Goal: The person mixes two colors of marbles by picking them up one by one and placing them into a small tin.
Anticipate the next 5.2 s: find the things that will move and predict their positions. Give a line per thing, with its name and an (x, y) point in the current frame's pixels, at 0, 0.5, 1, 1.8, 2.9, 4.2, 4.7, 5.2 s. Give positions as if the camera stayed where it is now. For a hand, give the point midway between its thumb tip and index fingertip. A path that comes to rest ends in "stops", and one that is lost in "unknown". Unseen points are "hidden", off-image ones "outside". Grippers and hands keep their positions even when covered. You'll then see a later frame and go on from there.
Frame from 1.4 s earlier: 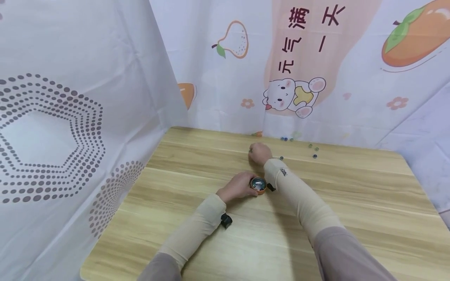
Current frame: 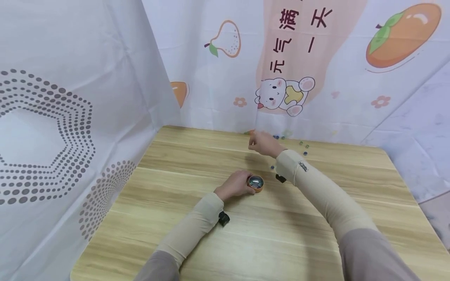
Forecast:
green glass marble: (250, 148) (253, 166) (256, 179) (255, 182) hidden hidden hidden hidden
right hand: (248, 149) (251, 168) (255, 186) (255, 188) (260, 178) (270, 158) (272, 153) (274, 147)

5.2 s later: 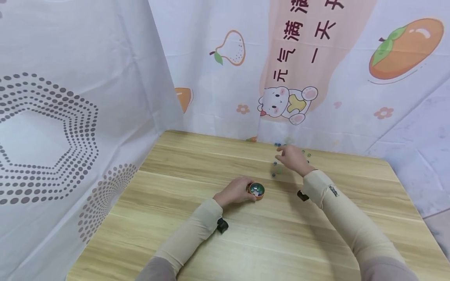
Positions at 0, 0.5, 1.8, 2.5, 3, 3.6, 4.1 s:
blue glass marble: (276, 144) (276, 144) (275, 144) (273, 144) (278, 142) (272, 151) (270, 163)
right hand: (276, 154) (277, 152) (276, 148) (273, 150) (278, 144) (272, 152) (269, 164)

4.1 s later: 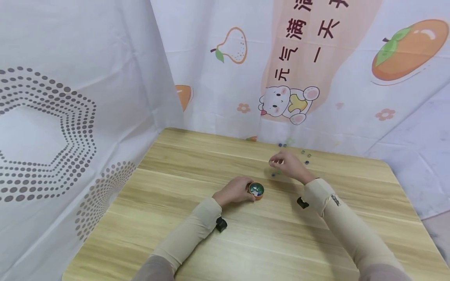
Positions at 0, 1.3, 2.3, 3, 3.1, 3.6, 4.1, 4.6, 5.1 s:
blue glass marble: (270, 163) (261, 187) (260, 188) hidden hidden hidden hidden hidden hidden
right hand: (269, 164) (259, 191) (259, 191) (263, 186) (265, 184) (271, 169) (277, 159) (281, 149) (282, 149)

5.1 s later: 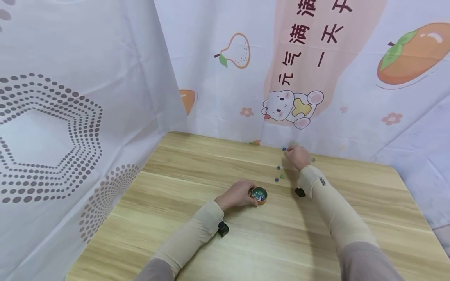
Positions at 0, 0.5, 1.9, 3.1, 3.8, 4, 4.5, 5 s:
blue glass marble: (284, 149) (284, 149) (288, 150) (283, 159) (279, 166) (278, 168) (272, 179) (268, 187)
right hand: (286, 153) (285, 151) (287, 154) (281, 161) (275, 168) (274, 171) (269, 183) (263, 191)

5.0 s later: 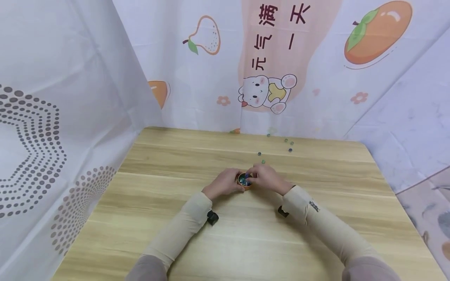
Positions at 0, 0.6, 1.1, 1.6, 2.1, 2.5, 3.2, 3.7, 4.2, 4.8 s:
right hand: (244, 180) (245, 185) (247, 179) (248, 175) (251, 169) (254, 163) (263, 151) (269, 144) (270, 140) (271, 139)

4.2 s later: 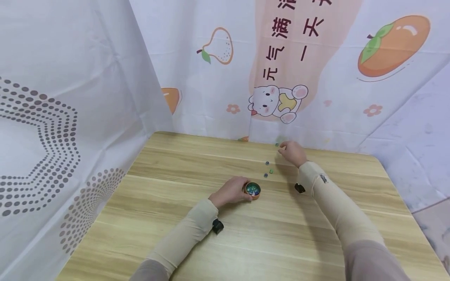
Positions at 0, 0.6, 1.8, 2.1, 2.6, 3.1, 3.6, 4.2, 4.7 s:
green glass marble: (277, 144) (277, 144) (278, 145) (277, 145) (278, 146) (276, 147) (272, 151) (266, 157) (262, 166)
right hand: (279, 149) (280, 148) (277, 147) (276, 148) (277, 150) (275, 151) (272, 152) (266, 157) (261, 167)

